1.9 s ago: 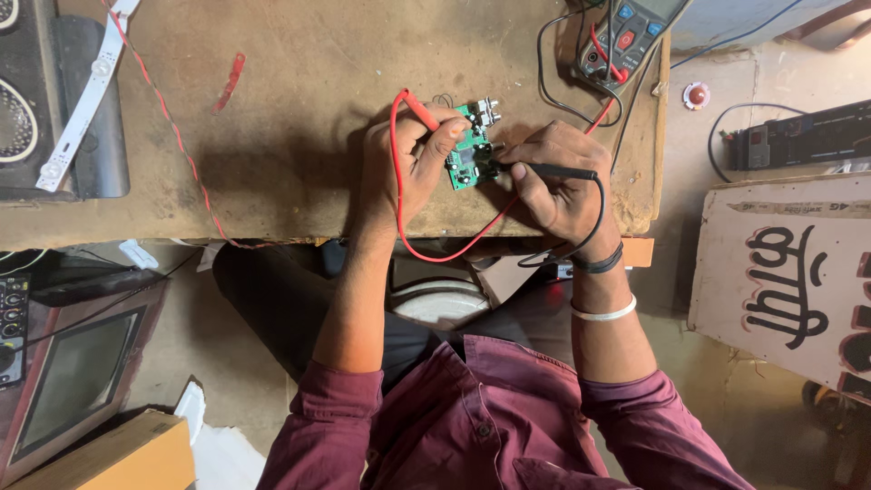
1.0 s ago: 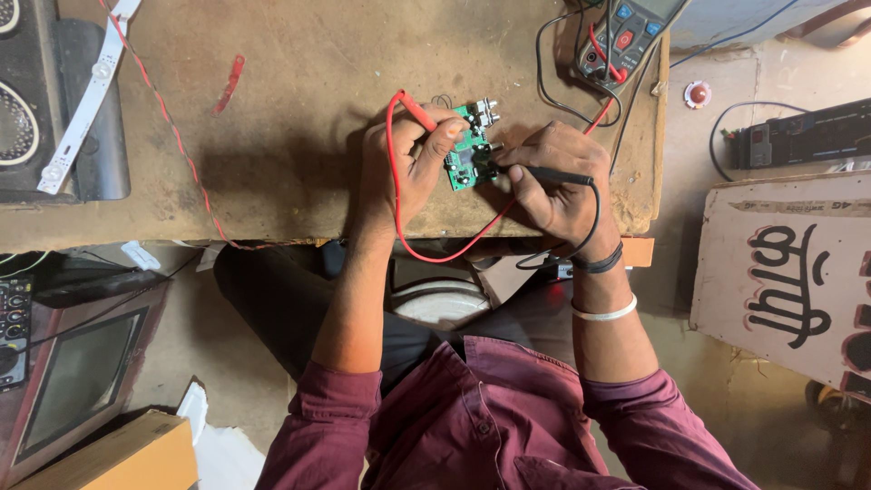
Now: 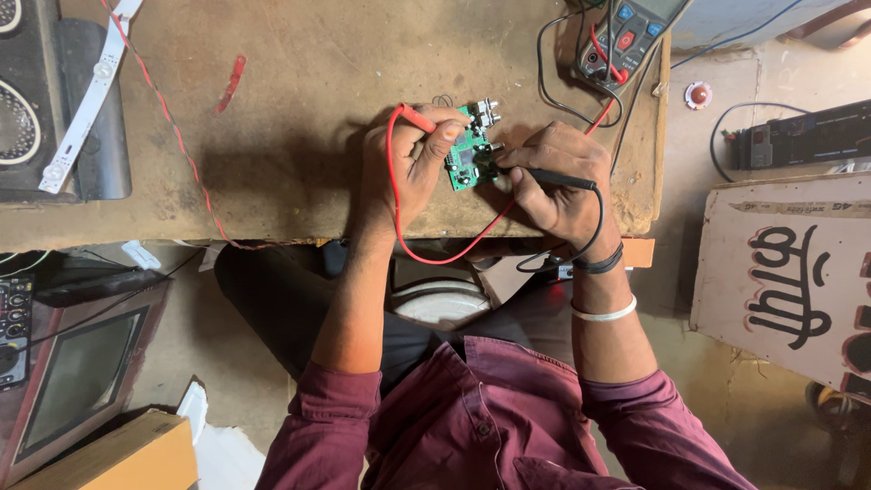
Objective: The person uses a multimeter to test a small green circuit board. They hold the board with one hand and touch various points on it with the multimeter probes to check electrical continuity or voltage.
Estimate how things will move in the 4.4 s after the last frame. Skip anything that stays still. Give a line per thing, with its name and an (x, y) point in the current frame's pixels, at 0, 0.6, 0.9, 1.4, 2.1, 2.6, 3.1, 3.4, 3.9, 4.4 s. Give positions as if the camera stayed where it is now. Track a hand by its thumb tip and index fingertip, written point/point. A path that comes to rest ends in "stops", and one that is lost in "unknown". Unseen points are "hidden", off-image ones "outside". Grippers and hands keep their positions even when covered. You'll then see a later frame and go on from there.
red multimeter probe: (421, 121) (400, 123) (395, 116) (380, 97) (383, 77) (411, 80) (409, 78) (412, 76) (413, 88) (422, 92)
left hand: (457, 123)/(458, 121) (435, 113)/(435, 74) (426, 104)/(420, 63) (405, 99)/(412, 78) (412, 96)/(406, 66) (438, 101)/(432, 90) (436, 99)/(433, 92) (439, 98)/(436, 92) (438, 110)/(435, 102) (451, 114)/(447, 89)
right hand: (518, 172)/(509, 162) (517, 172)/(508, 162) (518, 173)/(508, 162) (519, 171)/(510, 161) (517, 170)/(508, 158) (519, 172)/(510, 159) (519, 172)/(510, 159) (522, 172)/(513, 159) (523, 184)/(516, 170) (531, 192)/(525, 177)

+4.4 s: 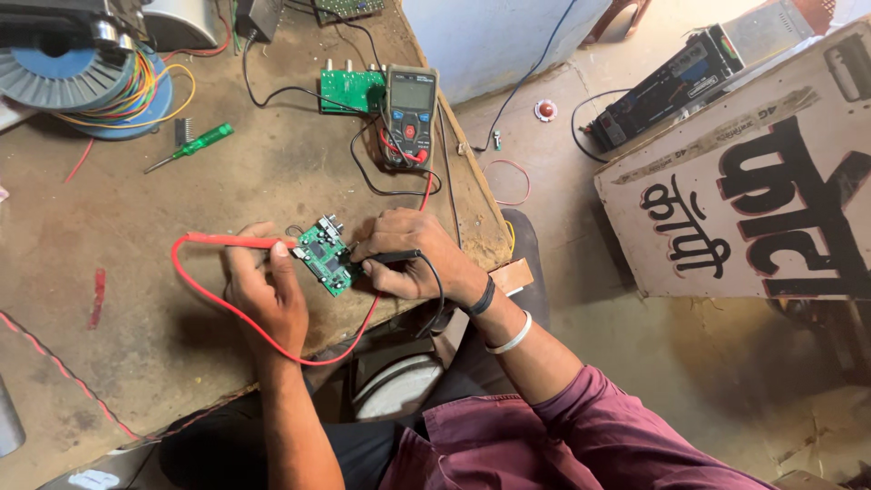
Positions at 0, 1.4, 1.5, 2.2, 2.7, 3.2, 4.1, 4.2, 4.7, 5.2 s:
red multimeter probe: (245, 241) (244, 242) (244, 242) (238, 243) (254, 230) (260, 219) (252, 221) (245, 221) (263, 223) (265, 225)
black multimeter probe: (388, 256) (370, 261) (369, 262) (370, 261) (367, 260) stops
right hand: (372, 268)/(360, 260) (351, 270)/(330, 253) stops

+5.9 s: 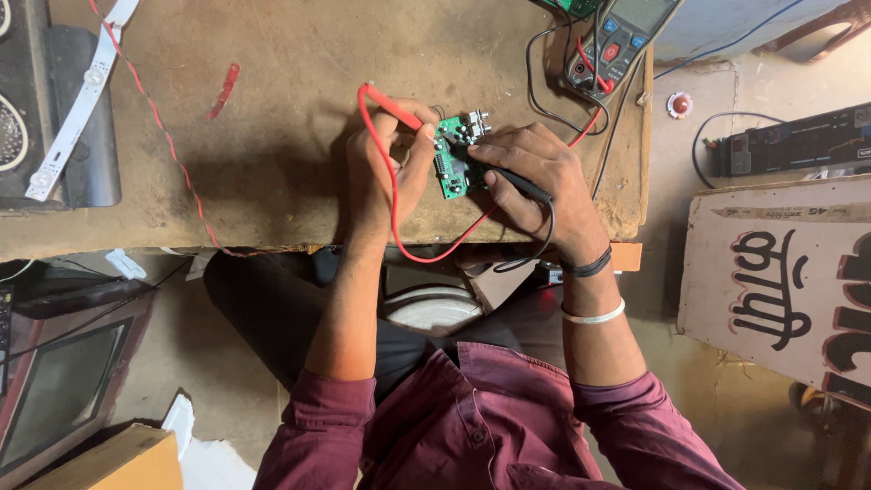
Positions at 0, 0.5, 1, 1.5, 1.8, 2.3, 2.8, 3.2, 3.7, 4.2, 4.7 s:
black multimeter probe: (512, 178) (515, 178) (531, 183) (534, 190) (538, 192) (538, 192) (539, 190) stops
right hand: (489, 179)/(475, 149) (495, 179)/(483, 150) (510, 186)/(502, 163) (509, 194)/(501, 174) (515, 199)/(502, 179) (517, 198)/(503, 177) (519, 196)/(506, 175) stops

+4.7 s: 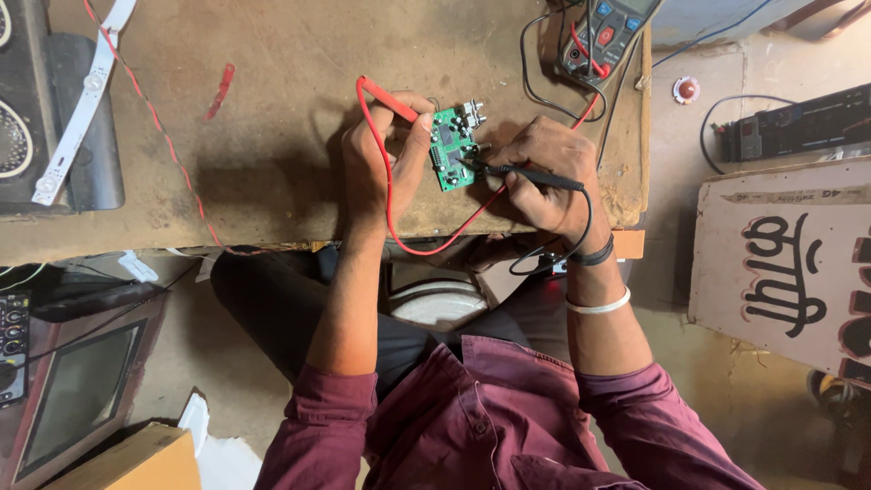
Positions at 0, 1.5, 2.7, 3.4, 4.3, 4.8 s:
small green circuit board with metal connectors: (455, 147) (469, 128) (469, 147) (467, 125) stops
red multimeter probe: (393, 103) (406, 112) (423, 142) (401, 150) (391, 148) (390, 147)
black multimeter probe: (535, 176) (551, 173) (559, 122) (541, 110) (544, 104) (539, 98)
left hand: (426, 115)/(424, 106) (438, 127)/(438, 123) (450, 147)/(446, 101) (434, 125)/(420, 131) (426, 125)/(413, 132) (422, 126)/(408, 135)
right hand: (516, 183)/(502, 163) (534, 174)/(523, 160) (547, 114)/(552, 91) (508, 124)/(510, 95) (498, 141)/(510, 85) (497, 146)/(503, 87)

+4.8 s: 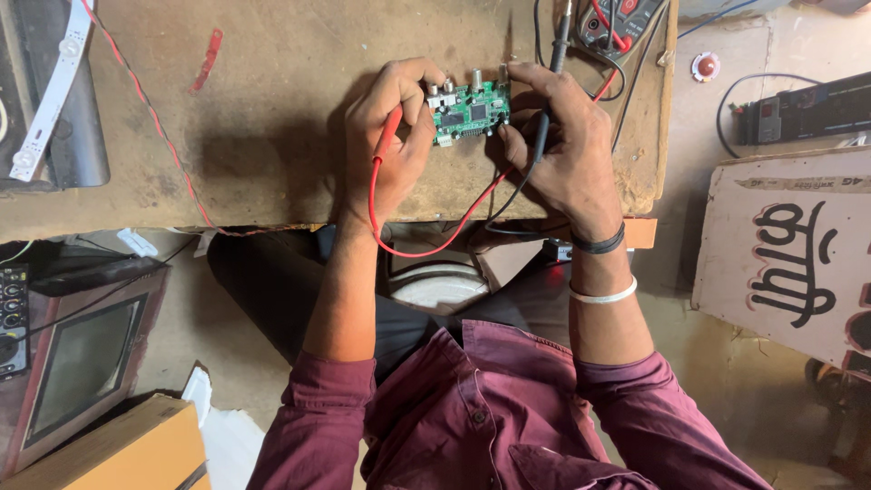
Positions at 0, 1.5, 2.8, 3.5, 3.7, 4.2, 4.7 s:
right hand: (506, 130)/(515, 66) (497, 134)/(508, 71) (495, 136)/(506, 76) stops

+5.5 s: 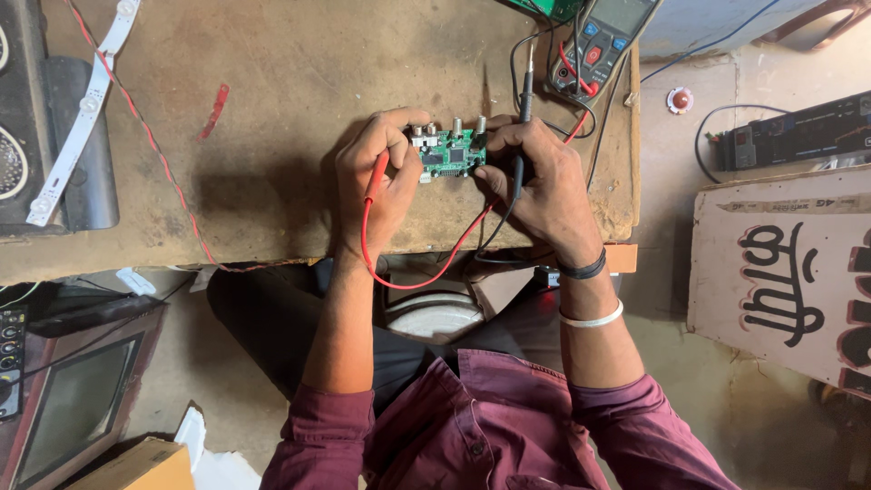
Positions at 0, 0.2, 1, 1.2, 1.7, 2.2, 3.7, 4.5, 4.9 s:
small green circuit board with metal connectors: (449, 151) (450, 152) (455, 150) (462, 145) (442, 157) (436, 152) (449, 157) (433, 160) (437, 161)
red multimeter probe: (378, 173) (379, 174) (377, 172) (370, 164) (344, 165) (335, 155) (340, 178) (306, 168) (310, 167)
black multimeter probe: (524, 116) (525, 117) (526, 132) (530, 133) (509, 150) (507, 137) (519, 139) (521, 154) (518, 152)
left hand: (408, 148)/(391, 162) (409, 146)/(392, 161) (415, 144)/(401, 156) (418, 146)/(429, 112) (397, 149)/(377, 167) (395, 135)/(370, 163) (404, 146)/(380, 169) (387, 150)/(354, 170) (386, 149)/(354, 172)
right hand: (476, 175)/(498, 146) (475, 175)/(497, 145) (490, 170)/(498, 138) (498, 169)/(505, 135) (484, 179)/(489, 146) (480, 177)/(488, 140) (491, 176)/(496, 143) (486, 186)/(491, 156) (483, 190)/(489, 153)

